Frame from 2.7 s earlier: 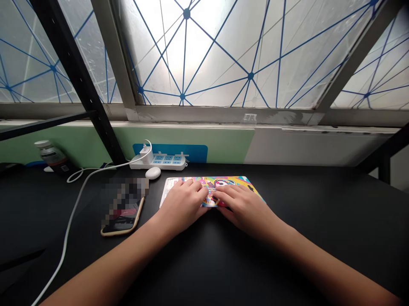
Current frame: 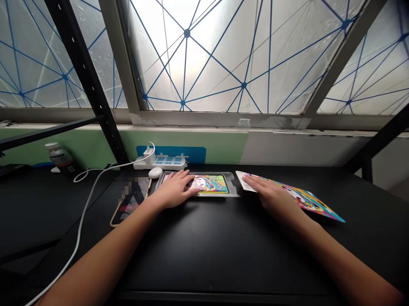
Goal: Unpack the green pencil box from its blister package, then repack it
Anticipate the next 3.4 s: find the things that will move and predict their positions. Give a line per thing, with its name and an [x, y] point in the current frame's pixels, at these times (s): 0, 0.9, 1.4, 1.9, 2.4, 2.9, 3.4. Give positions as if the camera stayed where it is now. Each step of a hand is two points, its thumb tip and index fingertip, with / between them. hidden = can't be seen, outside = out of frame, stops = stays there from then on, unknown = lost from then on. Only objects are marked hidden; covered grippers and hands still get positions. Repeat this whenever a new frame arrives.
green cartoon pencil box: [199, 184] [199, 184] [199, 184] [202, 182] [202, 182] [199, 180] [211, 213]
colorful printed backing card: [289, 196] [212, 213] stops
left hand: [200, 190]/[196, 177] [200, 189]/[201, 180] [201, 190]/[202, 181] [201, 190]/[202, 181] [201, 189]/[202, 179] [192, 182]/[188, 168] [181, 218]/[198, 207]
right hand: [263, 190]/[241, 178] [179, 229]/[178, 228] [211, 180]/[213, 185] [214, 185]/[215, 177] [214, 190]/[216, 177] [215, 189]/[217, 173] [244, 220]/[235, 214]

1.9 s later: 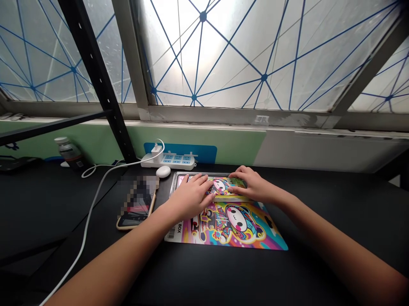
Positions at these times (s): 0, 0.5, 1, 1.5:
green cartoon pencil box: [216, 186] [216, 186] [213, 184] [236, 229]
left hand: [215, 194]/[214, 184] [215, 193]/[215, 182] [205, 185]/[200, 168] [196, 228]/[216, 218]
right hand: [229, 189]/[228, 179] [229, 195]/[230, 180] [230, 194]/[232, 176] [271, 236]/[261, 230]

